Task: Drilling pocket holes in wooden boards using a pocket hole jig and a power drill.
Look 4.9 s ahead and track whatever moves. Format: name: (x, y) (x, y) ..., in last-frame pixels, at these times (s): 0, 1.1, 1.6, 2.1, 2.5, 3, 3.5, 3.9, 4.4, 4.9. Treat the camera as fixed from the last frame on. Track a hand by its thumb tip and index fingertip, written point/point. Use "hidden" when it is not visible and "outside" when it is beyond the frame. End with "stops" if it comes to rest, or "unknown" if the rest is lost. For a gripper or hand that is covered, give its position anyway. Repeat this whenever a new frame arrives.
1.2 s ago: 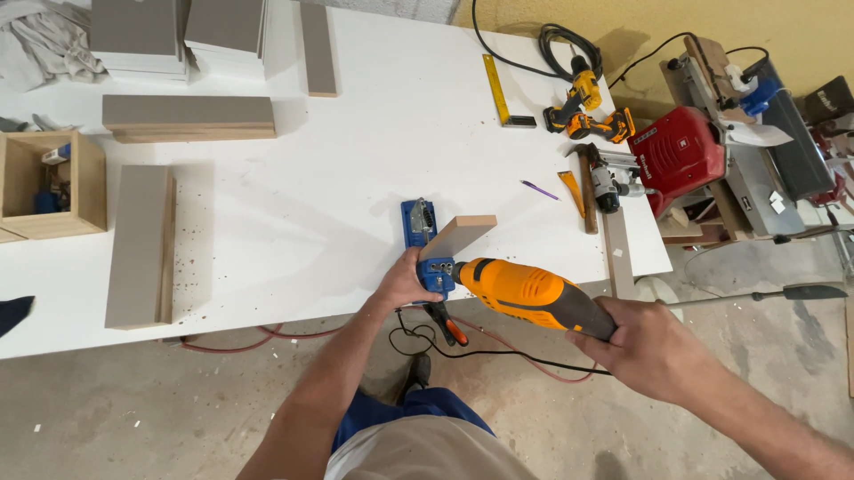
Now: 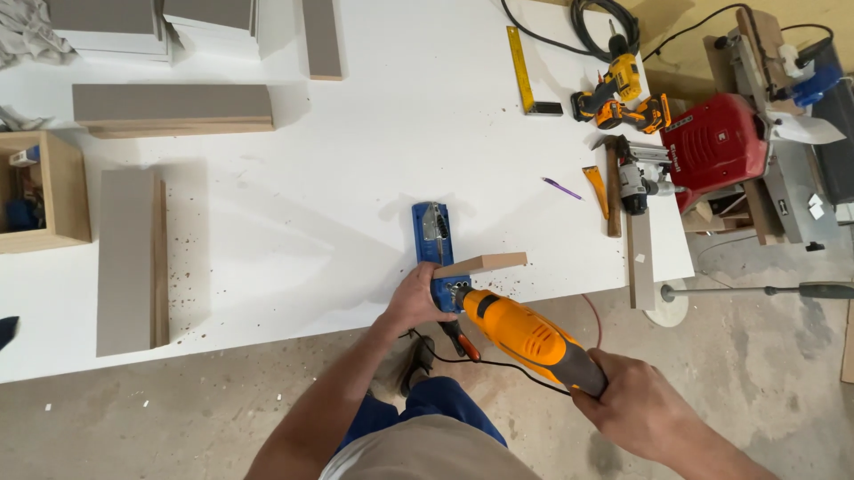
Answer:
orange corded power drill: (526, 337) (576, 355) (582, 356) (574, 348) (566, 339) (548, 337) (535, 331) (524, 321) (619, 362) (618, 290)
right hand: (582, 394)/(592, 391) (648, 420)/(678, 430) (648, 420)/(687, 437) (637, 409)/(669, 422) (624, 398)/(654, 412) (602, 389)/(619, 397) (595, 390)/(602, 386) (581, 375)/(591, 369) (700, 431)/(722, 437) (639, 334)/(623, 320)

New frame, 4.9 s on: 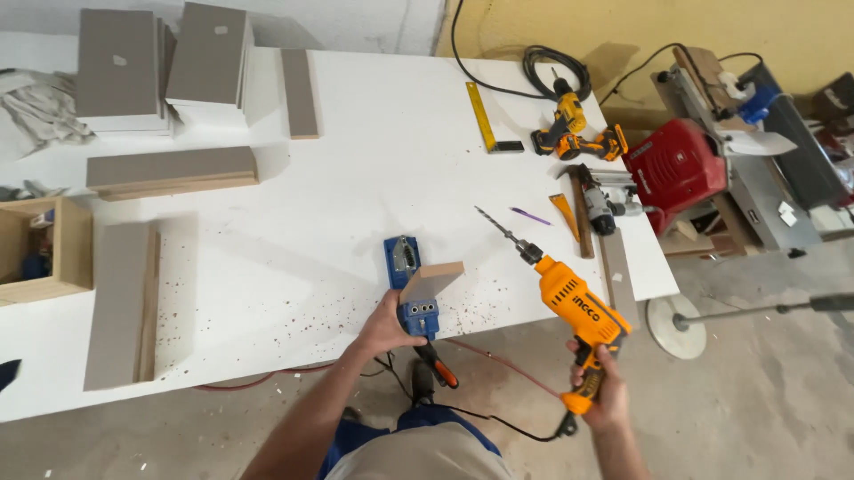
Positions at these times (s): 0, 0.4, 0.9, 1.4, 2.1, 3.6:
orange corded power drill: (574, 304) (523, 237) (506, 216) (512, 216) (512, 216) hidden
short gray-faced wooden board: (432, 279) (432, 279) (432, 279) (429, 278) (389, 269) outside
left hand: (426, 342)/(406, 294) (430, 338)/(400, 288) (436, 324)/(402, 282) (422, 295)/(418, 282) (392, 289)/(385, 276) outside
right hand: (599, 346)/(585, 335) (539, 267)/(525, 260) (524, 243)/(511, 239) (493, 241)/(502, 232) (404, 213)/(404, 193) outside

